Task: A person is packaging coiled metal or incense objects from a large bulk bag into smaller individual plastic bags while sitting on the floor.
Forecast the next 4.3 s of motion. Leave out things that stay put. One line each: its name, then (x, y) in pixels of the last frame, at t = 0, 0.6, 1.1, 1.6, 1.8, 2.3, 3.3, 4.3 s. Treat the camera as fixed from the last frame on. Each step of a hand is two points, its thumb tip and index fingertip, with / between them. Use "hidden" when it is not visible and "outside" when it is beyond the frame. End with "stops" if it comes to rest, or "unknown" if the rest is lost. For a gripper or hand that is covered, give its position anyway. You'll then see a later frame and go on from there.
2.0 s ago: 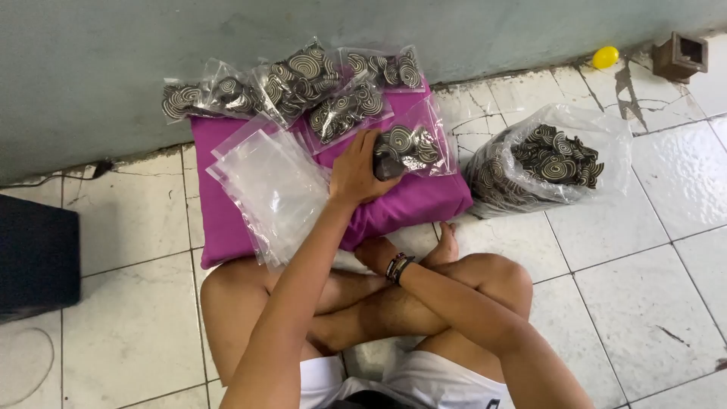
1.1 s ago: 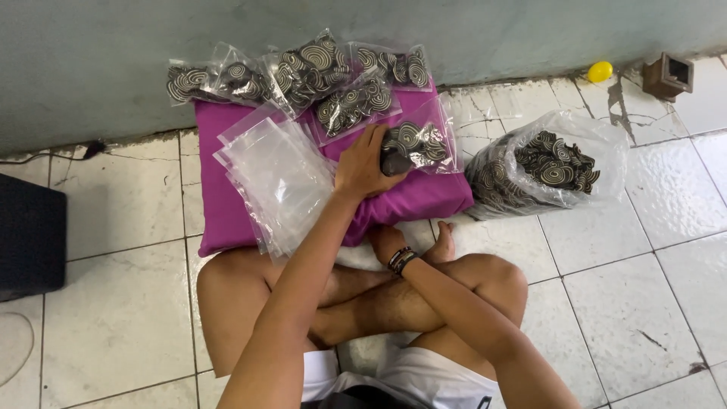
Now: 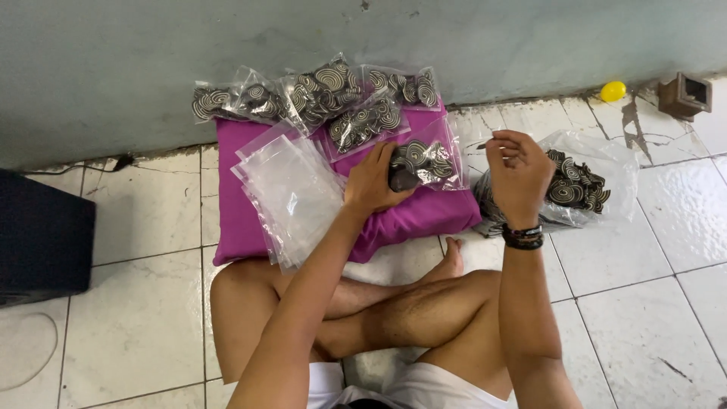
handful of dark spiral pieces: hidden hidden hidden hidden (543, 167) (568, 168) (481, 142) (464, 154)
right hand: (493, 144)/(496, 135) (555, 169)/(558, 162) (513, 183)/(535, 178) (518, 181)/(528, 179) (532, 174)/(537, 164) (554, 174)/(559, 162) (478, 158)/(481, 140) (480, 167)/(470, 170)

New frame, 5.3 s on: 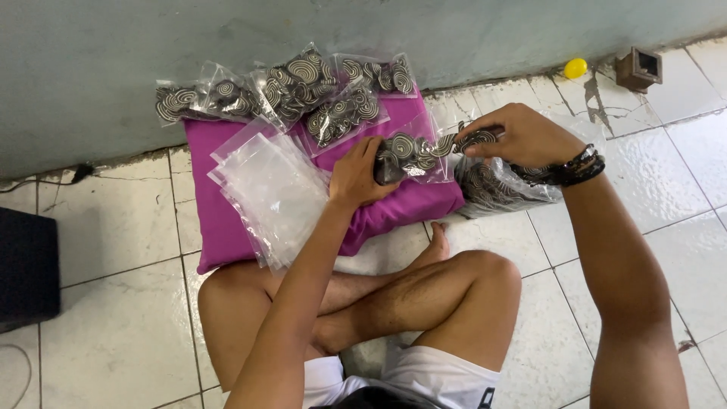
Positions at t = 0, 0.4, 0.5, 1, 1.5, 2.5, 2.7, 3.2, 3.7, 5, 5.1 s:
handful of dark spiral pieces: (468, 140) (462, 138) (462, 138) (462, 134) (461, 133) (465, 134) (464, 133) (469, 130) (463, 133) (457, 133) (453, 134)
right hand: (466, 156)/(460, 142) (455, 153)/(448, 140) (454, 153)/(449, 139) (452, 152)/(445, 135) (455, 146)/(450, 123) (458, 141)/(455, 129) (457, 140)/(456, 127) (464, 136)/(465, 124) (454, 139)/(453, 125) (457, 132)/(459, 122) (454, 133)/(458, 119)

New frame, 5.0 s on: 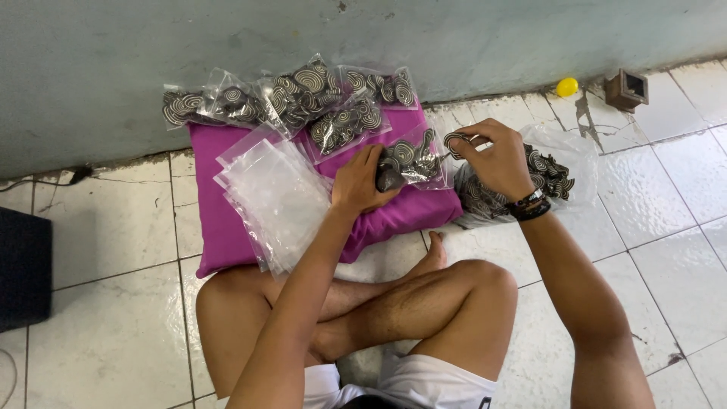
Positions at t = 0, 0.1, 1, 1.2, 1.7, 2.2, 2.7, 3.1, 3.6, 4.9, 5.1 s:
right hand: (457, 142)/(459, 133) (455, 143)/(458, 131) (447, 145)/(440, 151) (440, 148)/(432, 166) (438, 146)/(436, 145) (426, 157)/(422, 160) (415, 172)/(410, 153) (449, 150)/(441, 136) (521, 166)/(534, 146) (520, 156)/(530, 143) (519, 163)/(532, 147)

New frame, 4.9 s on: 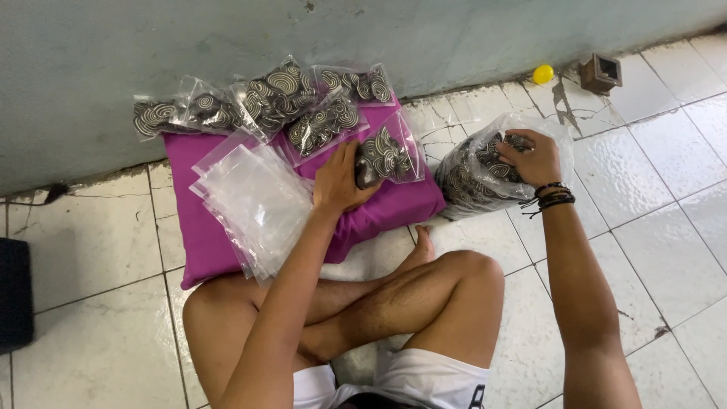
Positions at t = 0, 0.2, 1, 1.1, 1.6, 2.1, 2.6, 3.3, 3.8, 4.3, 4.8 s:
few dark spiral pieces: (517, 142) (515, 146) (520, 154) (521, 153) (454, 131) (427, 134) (420, 127) hidden hidden hidden hidden
right hand: (496, 146)/(505, 132) (496, 153)/(507, 136) (502, 162)/(506, 144) (505, 160)/(509, 143) (449, 130)/(463, 114) (416, 128)/(420, 122) (428, 132)/(412, 111) (429, 152)/(405, 147) (421, 147)/(403, 142) (490, 147)/(499, 142) (472, 159)/(483, 149)

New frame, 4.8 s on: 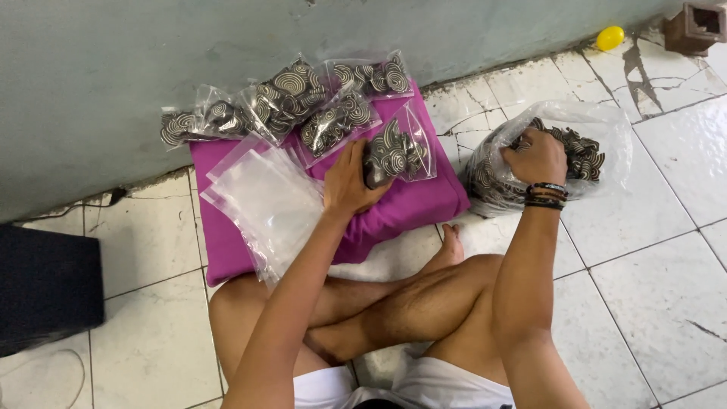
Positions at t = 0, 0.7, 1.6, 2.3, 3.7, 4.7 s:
stack of dark spiral discs: (521, 142) (548, 132) (496, 114) (449, 120) (438, 132) (434, 144)
right hand: (505, 150)/(520, 137) (528, 143)/(551, 116) (472, 121)/(486, 98) (431, 121)/(442, 107) (431, 128)/(435, 122) (424, 141)/(421, 137)

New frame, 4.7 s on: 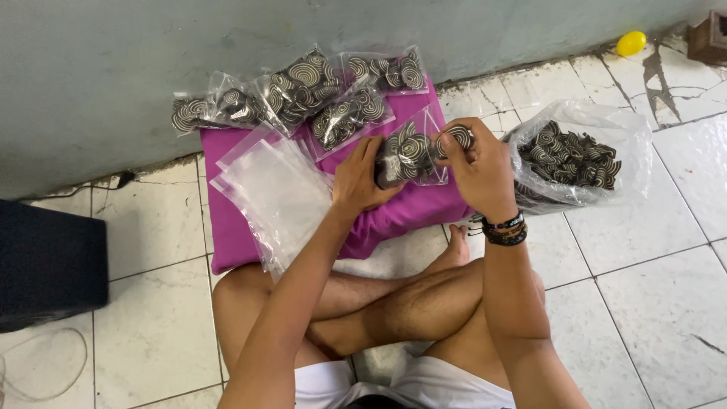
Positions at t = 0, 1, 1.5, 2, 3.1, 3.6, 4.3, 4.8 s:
right hand: (445, 138)/(442, 133) (458, 136)/(449, 123) (452, 133)/(450, 123) (450, 143)/(447, 127) (454, 137)/(439, 131) (446, 139)/(434, 137) (566, 137)/(564, 132) (533, 153)/(540, 139)

